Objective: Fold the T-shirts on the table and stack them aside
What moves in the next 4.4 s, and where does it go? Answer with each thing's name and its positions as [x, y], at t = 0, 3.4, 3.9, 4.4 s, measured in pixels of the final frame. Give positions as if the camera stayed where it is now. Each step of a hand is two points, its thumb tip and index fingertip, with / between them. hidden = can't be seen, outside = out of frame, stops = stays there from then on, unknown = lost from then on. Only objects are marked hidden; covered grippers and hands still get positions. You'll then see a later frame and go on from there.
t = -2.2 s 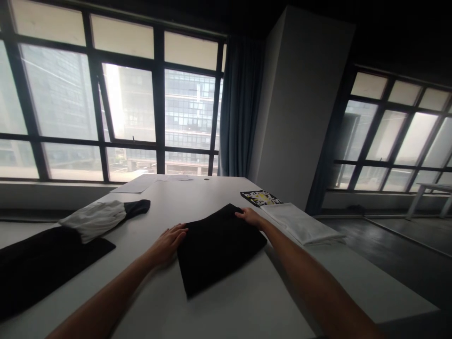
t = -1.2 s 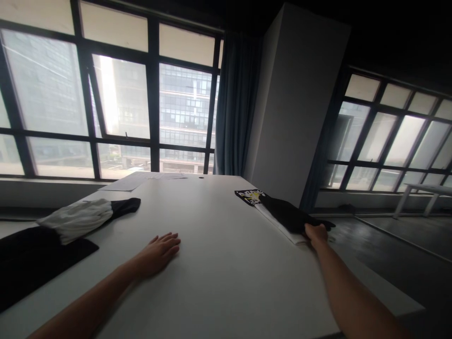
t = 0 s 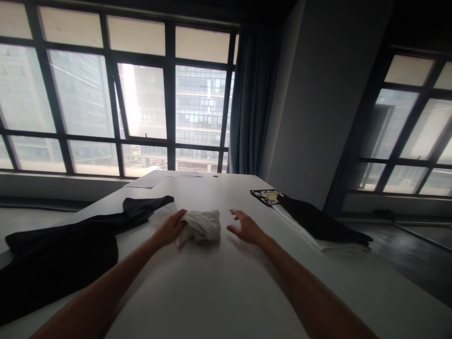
white T-shirt: [194, 226] [214, 248] [208, 227] [214, 221]
left hand: [187, 218]/[190, 218] [162, 248]/[163, 239] [165, 188]/[161, 179] [184, 222]/[175, 213]
right hand: [229, 226]/[229, 211] [253, 241]/[255, 236] [251, 185]/[256, 177] [249, 226]/[251, 218]

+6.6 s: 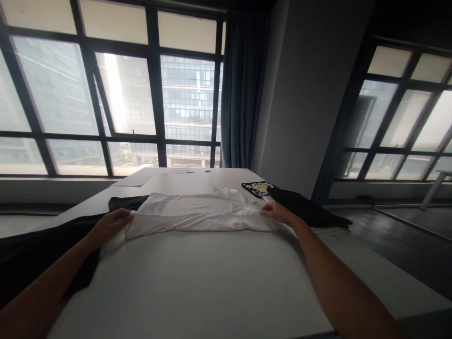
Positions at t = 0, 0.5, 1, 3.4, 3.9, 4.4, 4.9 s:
white T-shirt: [198, 213] [200, 213] [201, 220] [200, 229] [198, 233] [191, 247] [188, 248]
left hand: [135, 217]/[132, 219] [143, 232]/[139, 228] [129, 236]/[125, 236] [113, 255]/[121, 239] [139, 234]/[135, 230] [137, 229]/[131, 230] [135, 213]/[138, 215]
right hand: [259, 213]/[262, 214] [263, 225]/[259, 214] [280, 238]/[272, 225] [291, 238]/[288, 231] [258, 220]/[258, 214] [253, 212]/[257, 212] [237, 196]/[234, 193]

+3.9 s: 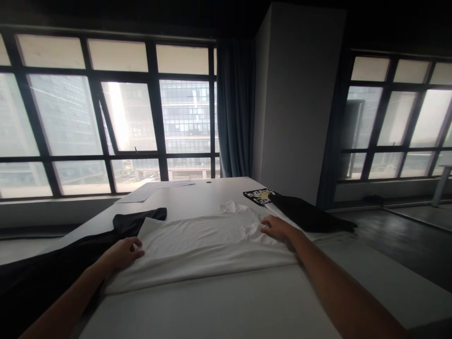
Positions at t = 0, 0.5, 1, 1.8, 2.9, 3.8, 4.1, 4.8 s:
white T-shirt: [201, 247] [195, 262] [192, 264] [186, 259] [186, 256] stops
left hand: [142, 252]/[139, 248] [140, 246]/[135, 248] [138, 230]/[141, 232] [131, 258]/[129, 255] [135, 232]/[135, 235] [136, 239]/[135, 243] [132, 240]/[132, 242] [139, 253]/[130, 255]
right hand: [262, 230]/[261, 223] [256, 222]/[260, 221] [238, 206]/[236, 203] [261, 231]/[258, 216] [250, 235]/[241, 224] [252, 234]/[246, 226] [249, 227]/[253, 235] [247, 232]/[254, 237]

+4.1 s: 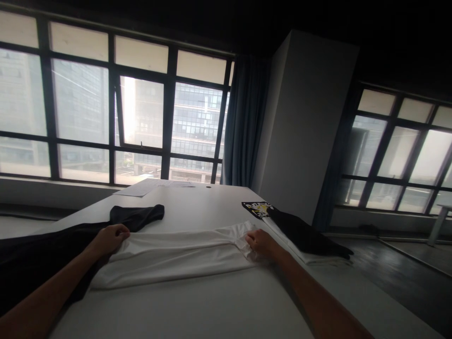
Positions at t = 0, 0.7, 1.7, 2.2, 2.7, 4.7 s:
white T-shirt: [180, 256] [182, 256] [185, 259] [185, 254] [193, 250] [213, 244]
left hand: [128, 233]/[128, 235] [134, 248]/[124, 248] [136, 248]/[136, 240] [157, 252]/[160, 241] [146, 267]/[159, 266] unknown
right hand: [246, 237]/[249, 246] [244, 242]/[250, 249] [261, 240]/[264, 236] [236, 231]/[238, 227] [218, 221]/[227, 220] [230, 238]/[230, 244]

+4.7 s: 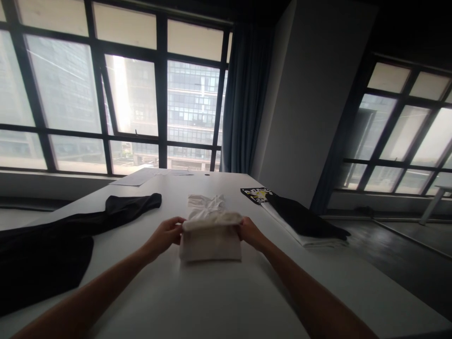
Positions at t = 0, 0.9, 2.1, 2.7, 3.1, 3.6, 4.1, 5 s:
right hand: [227, 225]/[226, 230] [238, 240]/[230, 237] [216, 249]/[215, 233] [234, 243]/[224, 242] [229, 216]/[229, 221] [229, 227]/[228, 213] [214, 239]/[215, 225] [227, 231]/[235, 227]

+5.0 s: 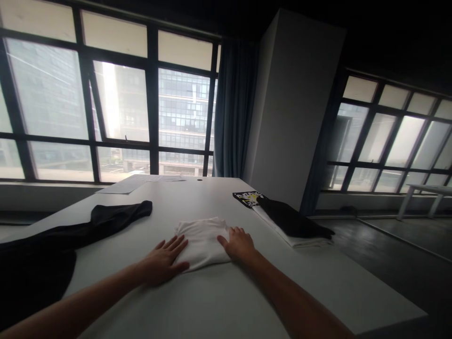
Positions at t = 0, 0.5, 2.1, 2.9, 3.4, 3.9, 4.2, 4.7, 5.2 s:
white T-shirt: [204, 243] [202, 243] [247, 193] stops
loose black T-shirt: [44, 258] [44, 258] [44, 258] [130, 245] [167, 240] [193, 227] [189, 229] [178, 274] [193, 243]
left hand: [188, 263]/[189, 241] [177, 261]/[178, 241] [175, 264]/[179, 241] unknown
right hand: [219, 236]/[227, 232] [220, 236]/[225, 237] [251, 198]/[251, 196] [218, 239]/[216, 233] [215, 236]/[213, 232] [242, 229]/[240, 227] [223, 240]/[225, 238] [200, 242]/[194, 233] [228, 224]/[228, 221]

